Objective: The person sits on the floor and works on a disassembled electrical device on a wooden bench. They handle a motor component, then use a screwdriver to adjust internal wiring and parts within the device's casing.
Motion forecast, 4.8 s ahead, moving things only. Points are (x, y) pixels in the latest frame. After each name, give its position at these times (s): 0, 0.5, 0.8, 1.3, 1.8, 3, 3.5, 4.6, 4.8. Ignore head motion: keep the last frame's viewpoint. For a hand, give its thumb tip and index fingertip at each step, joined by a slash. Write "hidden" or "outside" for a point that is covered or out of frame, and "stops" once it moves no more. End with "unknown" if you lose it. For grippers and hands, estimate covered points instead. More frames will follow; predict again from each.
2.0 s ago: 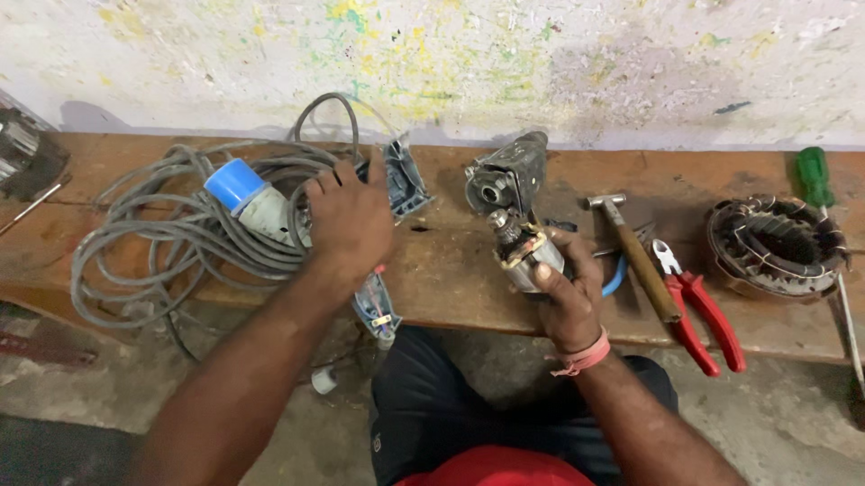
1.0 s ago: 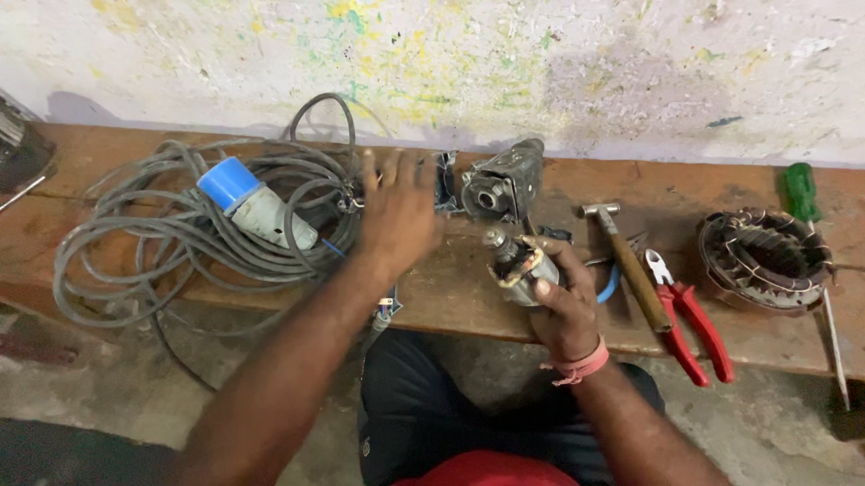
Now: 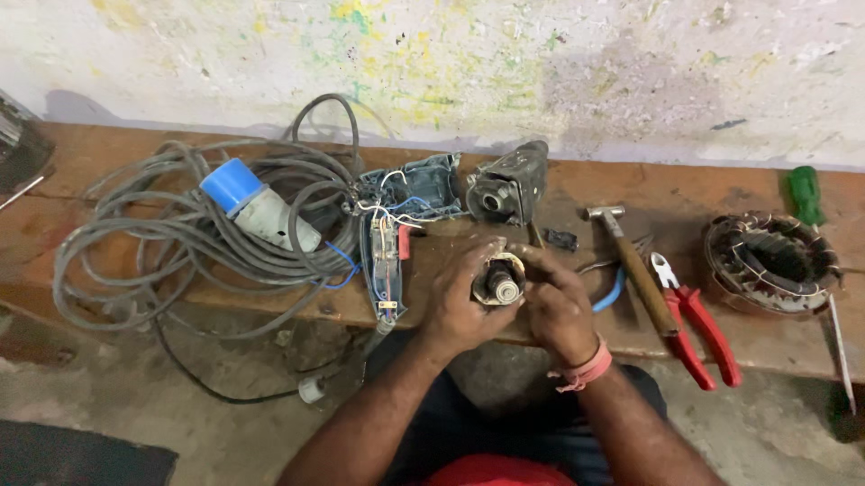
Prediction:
motor armature and stator assembly: (501, 278) (501, 285) (501, 290) (495, 283) (486, 272) (460, 248) (453, 248) (461, 255) (463, 257)
left hand: (516, 295)/(496, 246) (512, 303)/(498, 262) (508, 306)/(500, 266) (517, 304)/(491, 253) (500, 296)/(472, 241) (450, 254)/(456, 229) (446, 256)/(445, 226) (453, 262)/(455, 231) (454, 259)/(455, 231)
right hand: (530, 289)/(512, 252) (522, 268)/(508, 250) (524, 276)/(513, 254) (517, 280)/(510, 252) (498, 302)/(503, 252) (474, 300)/(514, 255) (500, 274)/(502, 273) (461, 299)/(498, 257) (465, 298)/(494, 262)

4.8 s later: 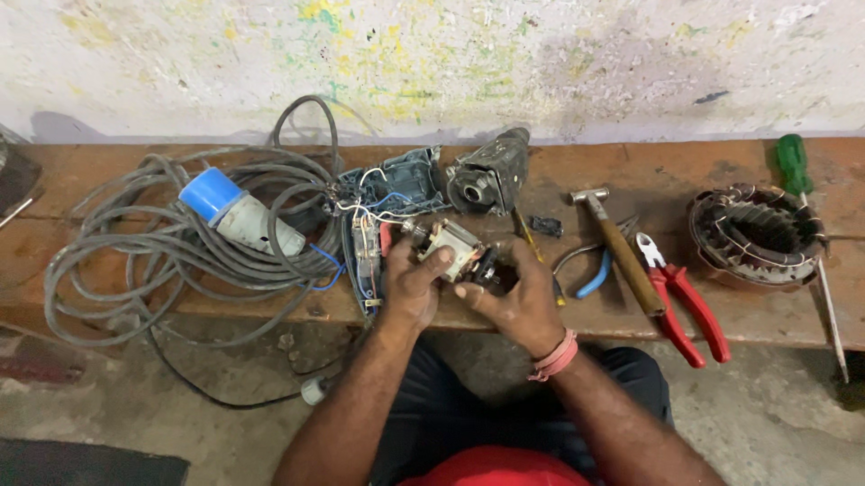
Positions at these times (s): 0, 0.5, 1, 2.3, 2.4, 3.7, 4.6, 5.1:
motor armature and stator assembly: (453, 250) (448, 256) (459, 265) (492, 269) (494, 267) (484, 284) (515, 256) (646, 151)
left hand: (445, 253)/(445, 224) (448, 248)/(443, 226) (492, 281)/(462, 237) (534, 292)/(498, 226) (537, 295)/(493, 218) (511, 317)/(491, 248) (465, 266)/(454, 240) (453, 264)/(450, 249)
right hand: (457, 291)/(484, 253) (449, 297)/(482, 254) (456, 312)/(463, 241) (478, 293)/(487, 237) (477, 299)/(480, 245) (479, 319)/(467, 263) (521, 297)/(500, 266) (635, 194)/(639, 183)

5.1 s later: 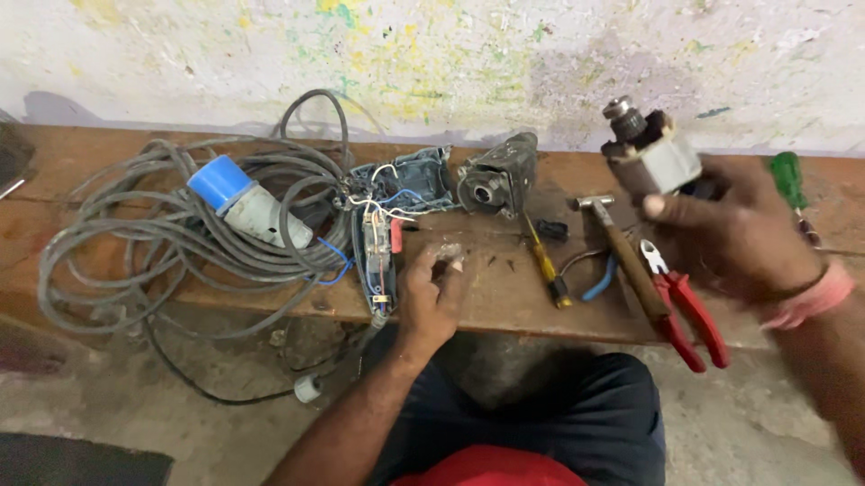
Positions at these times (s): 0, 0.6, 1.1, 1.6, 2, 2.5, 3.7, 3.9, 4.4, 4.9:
motor armature and stator assembly: (654, 161) (672, 162) (674, 183) (681, 191) stops
left hand: (454, 264)/(452, 250) (459, 269)/(462, 253) (459, 276)/(461, 264) (459, 276)/(464, 264) (454, 279)/(460, 268) (453, 278)/(456, 264) (344, 221)/(344, 175) (343, 221)/(348, 179) (359, 206)/(376, 178) (358, 232)/(339, 192)
right hand: (640, 202)/(642, 192) (680, 192)/(703, 155) (688, 203)/(681, 168) (704, 180)/(684, 168) (617, 228)/(604, 186) (485, 338)/(477, 310) (470, 320)/(476, 312) (472, 318)/(477, 310) (470, 320)/(477, 311) (468, 308)/(473, 287)

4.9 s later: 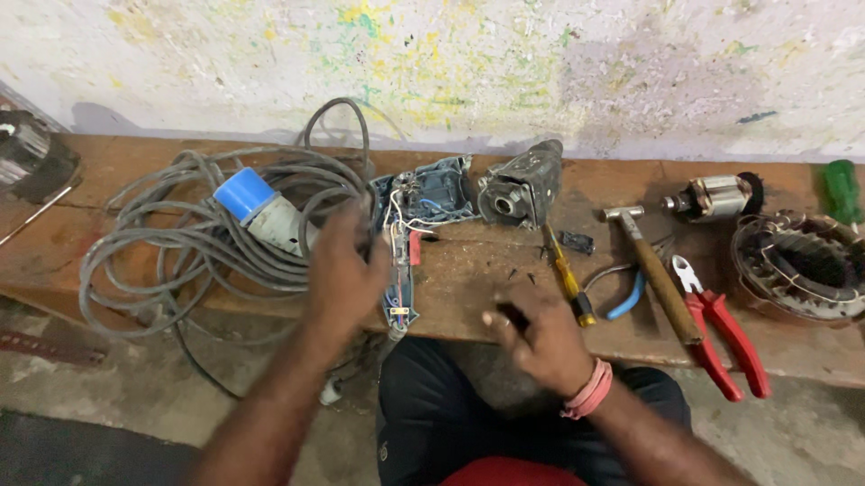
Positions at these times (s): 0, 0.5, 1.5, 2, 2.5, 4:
open blue drill casing with wiring and red trigger: (407, 224) (408, 225) (419, 277) (422, 275) (419, 277) (416, 281)
left hand: (378, 240)/(361, 200) (393, 262)/(375, 233) (412, 323)/(383, 264) (426, 271)/(404, 223) (404, 257)/(396, 232) (397, 271)/(386, 248)
right hand: (488, 318)/(494, 297) (450, 237)/(452, 199) (462, 284)/(460, 259) (453, 275)/(458, 265) (449, 274)/(452, 262) (448, 277)/(433, 270)

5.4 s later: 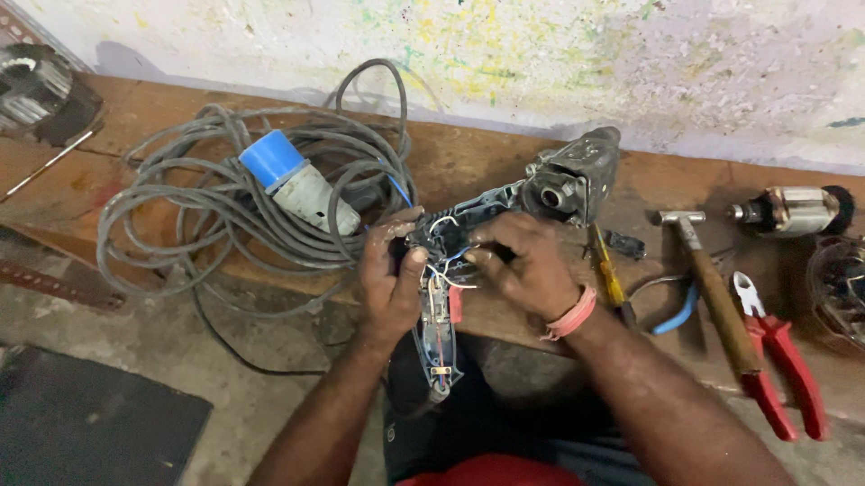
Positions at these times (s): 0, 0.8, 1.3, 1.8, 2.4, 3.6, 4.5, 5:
left hand: (420, 250)/(411, 224) (433, 251)/(420, 228) (445, 253)/(441, 227) (424, 274)/(394, 242) (425, 271)/(408, 244) (446, 267)/(421, 218) (400, 267)/(395, 240) (406, 272)/(398, 245)
right hand: (472, 258)/(474, 247) (478, 294)/(476, 288) (477, 293)/(471, 285) (477, 290)/(472, 277) (476, 240)/(477, 222) (469, 243)/(462, 223) (465, 253)/(449, 227) (466, 245)/(460, 230)

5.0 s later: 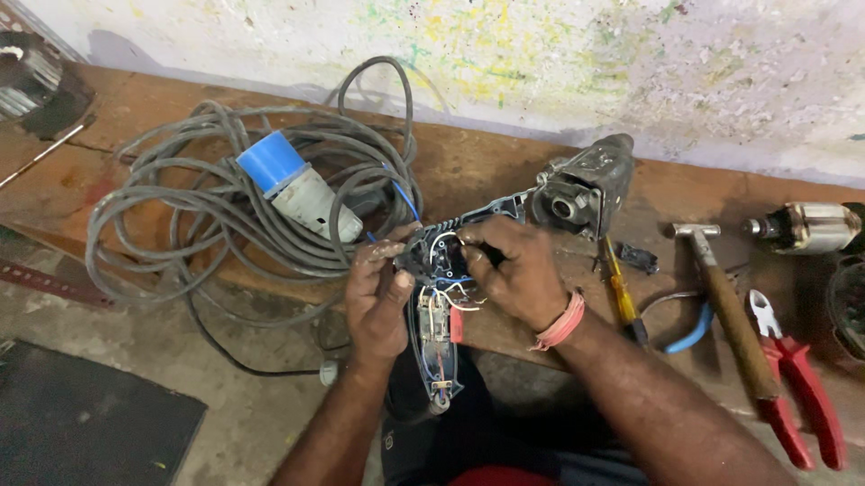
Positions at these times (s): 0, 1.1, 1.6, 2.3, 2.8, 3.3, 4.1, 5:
left hand: (408, 278)/(400, 250) (385, 277)/(388, 244) (383, 275)/(388, 240) (413, 272)/(413, 260) (416, 266)/(422, 267) (414, 262)/(413, 263) (417, 266)/(413, 263) (417, 268)/(424, 256)
right hand: (469, 251)/(464, 235) (476, 255)/(461, 241) (453, 267)/(438, 241) (450, 261)/(431, 235) (457, 264)/(444, 237) (463, 255)/(451, 238) (469, 269)/(458, 251) (461, 274)/(445, 225)

